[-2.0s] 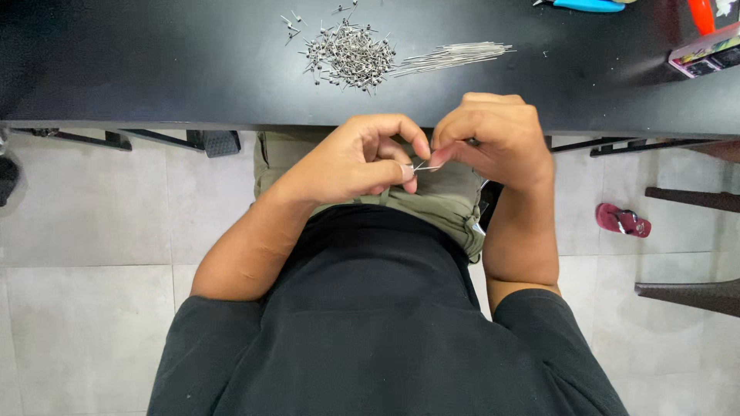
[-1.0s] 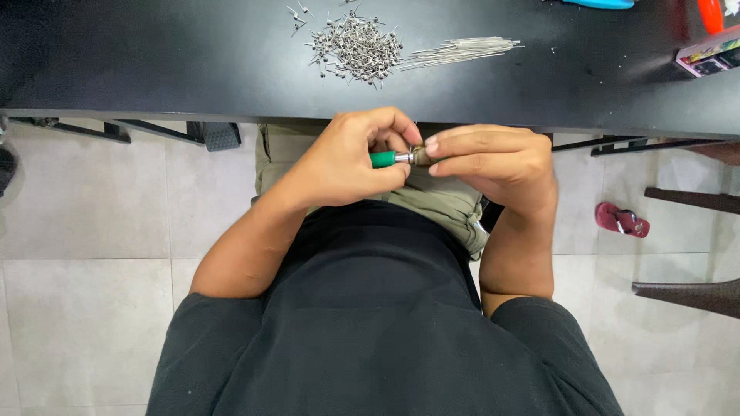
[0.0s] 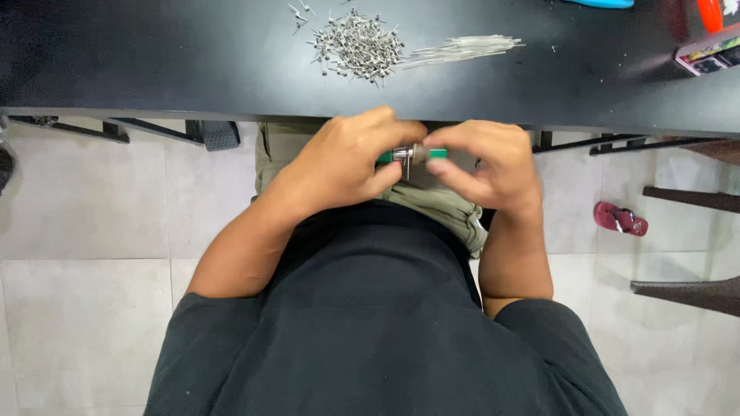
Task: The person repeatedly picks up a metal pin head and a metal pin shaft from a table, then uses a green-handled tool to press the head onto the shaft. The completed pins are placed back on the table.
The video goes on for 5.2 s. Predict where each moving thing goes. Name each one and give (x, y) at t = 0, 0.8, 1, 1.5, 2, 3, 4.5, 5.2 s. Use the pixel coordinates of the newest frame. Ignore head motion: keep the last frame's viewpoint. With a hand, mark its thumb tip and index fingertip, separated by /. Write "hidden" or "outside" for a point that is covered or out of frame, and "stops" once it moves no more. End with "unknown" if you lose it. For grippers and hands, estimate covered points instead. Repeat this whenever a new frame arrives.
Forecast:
green-handled tool with thin metal rod: (392, 155) (390, 146) (355, 103) (358, 129) (415, 170) (392, 156) (397, 153) (343, 94)
green-handled tool with brown socket: (430, 154) (455, 135) (527, 63) hidden hidden (431, 156) (433, 152) hidden
thin metal pin: (408, 165) (406, 144) hidden hidden hidden hidden hidden hidden
thin metal pin: hidden hidden hidden hidden (431, 167) (412, 175) (415, 152) hidden
left hand: (396, 159)/(419, 141) (396, 167)/(421, 91) (377, 99)/(378, 49) (389, 125)/(395, 107) (414, 174)/(433, 162) (402, 172)/(407, 141) (399, 159)/(432, 106) (380, 84)/(364, 54)
right hand: (425, 163)/(426, 148) (449, 144)/(446, 119) (511, 72)/(504, 31) (495, 43)/(495, 44) (423, 155)/(444, 164) (432, 158)/(435, 153) (436, 147)/(426, 147) (463, 58)/(467, 53)

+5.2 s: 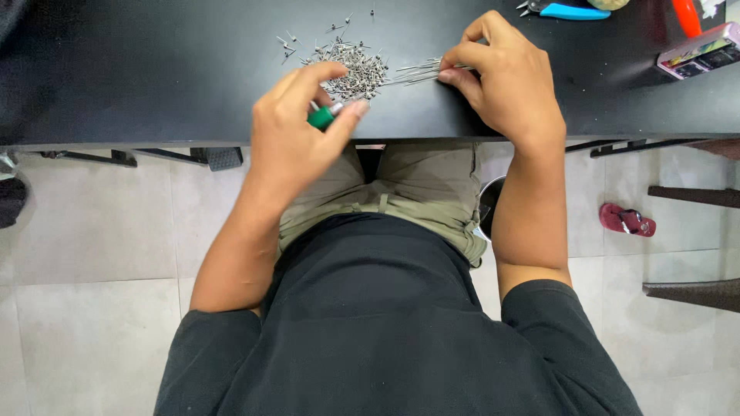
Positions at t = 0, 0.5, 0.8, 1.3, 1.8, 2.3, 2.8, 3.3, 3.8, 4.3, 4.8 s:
green-handled tool with thin metal rod: (326, 114) (395, 169) (385, 174) (376, 156) (372, 164) (371, 166) (370, 166) (370, 167) (388, 173) (392, 169) (394, 170)
green-handled tool with brown socket: hidden hidden hidden (432, 153) (431, 153) (425, 156) (419, 163) (424, 160) (424, 172) (419, 170) (417, 167)
thin metal pin: hidden (425, 144) (415, 161) (394, 149) (391, 157) (390, 160) (389, 160) (390, 162) (408, 154) (403, 165) (398, 176)
left hand: (361, 103)/(344, 75) (395, 171)/(409, 154) (397, 181)/(418, 163) (392, 166)/(392, 137) (385, 173)/(392, 147) (384, 176)/(391, 148) (382, 175)/(390, 149) (383, 177)/(393, 152) (396, 187)/(398, 155) (393, 162)/(417, 139) (386, 174)/(391, 166)
right hand: (443, 71)/(447, 67) (446, 105)/(445, 121) (427, 132)/(430, 136) (426, 157)/(424, 146) (430, 156)/(426, 160) (426, 158)/(423, 154) (424, 164)/(423, 162) (426, 163)/(426, 163) (434, 158)/(436, 188) (431, 155)/(420, 182) (425, 149)/(413, 161)

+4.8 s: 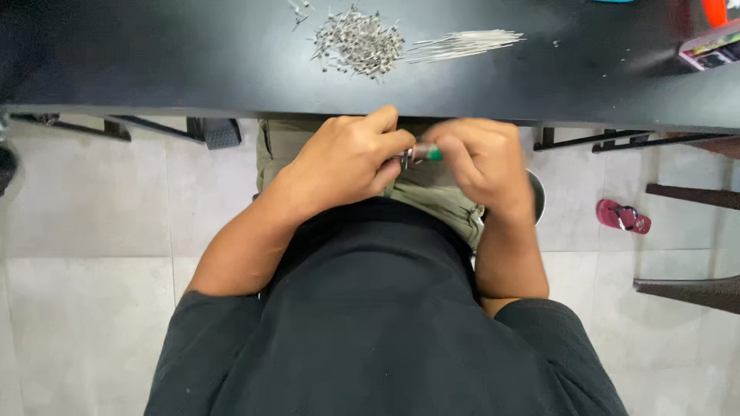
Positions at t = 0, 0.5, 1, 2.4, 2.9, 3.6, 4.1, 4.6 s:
green-handled tool with thin metal rod: (404, 154) (387, 149) (313, 68) (381, 140) (410, 153) (399, 164) (391, 146) (397, 155)
green-handled tool with brown socket: (429, 151) (446, 143) hidden hidden hidden hidden (456, 141) (435, 154)
thin metal pin: hidden hidden hidden hidden hidden (425, 160) (411, 136) (416, 168)
left hand: (395, 158)/(401, 150) (394, 167)/(420, 89) (349, 59)/(317, 9) (405, 141)/(410, 122) (414, 156)/(427, 139) (411, 171)/(433, 156) (406, 155)/(413, 126) (403, 168)/(413, 135)
right hand: (439, 133)/(425, 145) (444, 150)/(436, 131) (446, 42)/(443, 36) (492, 35)/(499, 40) (492, 63)/(486, 83) (435, 135)/(438, 138) (444, 146)/(446, 132) (440, 149)/(437, 149)

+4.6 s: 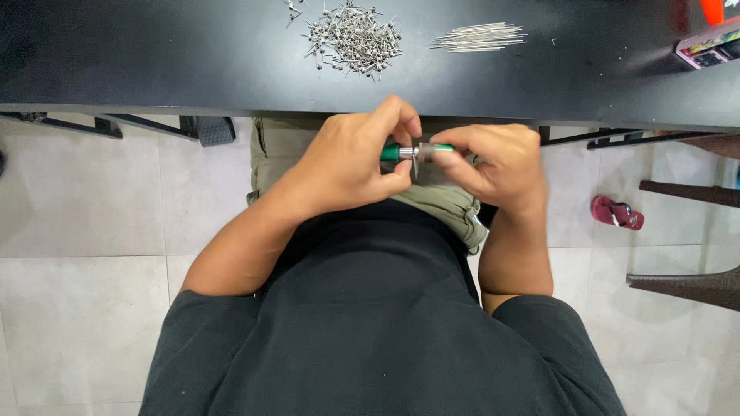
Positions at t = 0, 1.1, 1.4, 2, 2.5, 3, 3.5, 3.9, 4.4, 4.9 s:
green-handled tool with thin metal rod: (395, 153) (399, 152) (397, 153) (313, 51) (391, 139) (409, 157) (389, 138) (390, 150) stops
green-handled tool with brown socket: (435, 151) (430, 150) (429, 155) hidden hidden hidden (461, 136) (430, 146) (424, 150) (430, 148)
thin metal pin: hidden hidden hidden hidden hidden (430, 145) (409, 127) (412, 145) (403, 161) (407, 161)
left hand: (402, 165)/(412, 132) (396, 158)/(404, 151) (396, 151)/(432, 109) (349, 40)/outside (416, 141)/(421, 126) (410, 163)/(435, 140) (407, 153)/(410, 118) (404, 162)/(415, 139) (391, 158)/(395, 150) (398, 156)/(414, 141)
right hand: (439, 147)/(436, 146) (429, 156)/(428, 142) (438, 135)/(437, 175) (490, 54)/(494, 35) (503, 24)/(503, 31) (440, 121)/(444, 128) (449, 144)/(452, 119) (434, 152)/(434, 169) (425, 163)/(420, 141) (422, 158)/(419, 139)

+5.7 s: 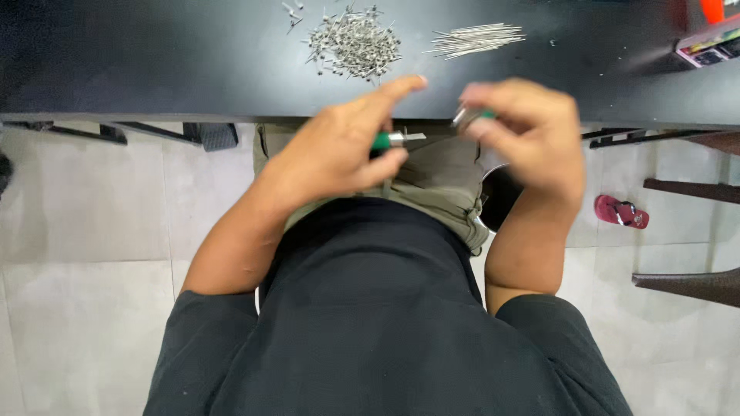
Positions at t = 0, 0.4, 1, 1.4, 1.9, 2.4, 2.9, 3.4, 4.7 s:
green-handled tool with thin metal rod: (386, 140) (316, 75) (408, 158) (389, 144) (389, 151) (407, 156) (399, 155) (397, 157) (408, 149)
green-handled tool with brown socket: (474, 116) (472, 120) (468, 127) (466, 132) (425, 147) (430, 154) (430, 155) (427, 155) hidden
thin metal pin: hidden hidden (426, 148) (411, 135) (410, 147) (413, 161) (407, 165) (415, 157) hidden
left hand: (396, 152)/(420, 82) (353, 61)/(336, 33) (410, 164)/(434, 141) (403, 150)/(418, 126) (401, 158)/(413, 138) (401, 155)/(405, 151) (397, 156)/(405, 150) (398, 160)/(427, 124) (410, 150)/(427, 130)
right hand: (470, 123)/(465, 97) (482, 46)/(481, 39) (438, 123)/(442, 126) (453, 141)/(454, 108) (431, 156)/(432, 169) (441, 138)/(428, 139) (427, 163)/(426, 153) (433, 138)/(441, 167) (473, 79)/(469, 100)

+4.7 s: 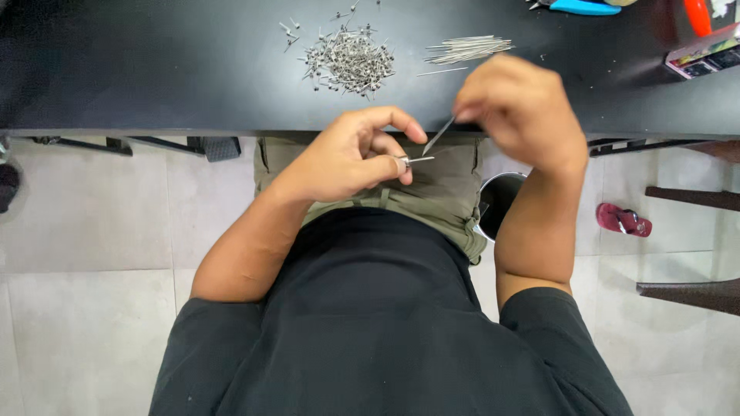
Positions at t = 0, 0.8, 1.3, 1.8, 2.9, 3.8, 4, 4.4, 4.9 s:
green-handled tool with thin metal rod: (401, 162) (386, 154) (388, 162) (396, 162) (391, 162) (380, 152) (407, 166) (393, 167) (387, 152)
green-handled tool with brown socket: hidden (448, 149) (428, 162) (430, 163) (433, 158) hidden hidden hidden (449, 146)
thin metal pin: (438, 135) (404, 144) (410, 163) (407, 178) (409, 159) hidden hidden hidden hidden
thin metal pin: hidden hidden hidden hidden hidden hidden (435, 146) (420, 162) (407, 141)
left hand: (402, 163)/(419, 143) (397, 166)/(404, 133) (396, 176)/(408, 146) (398, 162)/(414, 148) (394, 170)/(422, 107) (406, 153)/(415, 133) (410, 167)/(426, 148) (407, 174)/(428, 155) (405, 163)/(406, 135)
right hand: (463, 94)/(460, 114) (439, 156)/(439, 145) (428, 164)/(425, 158) (426, 169)/(426, 160) (432, 161)/(426, 152) (491, 45)/(488, 51) (454, 113)/(450, 124) (435, 130)/(436, 129) (434, 155)/(440, 145)

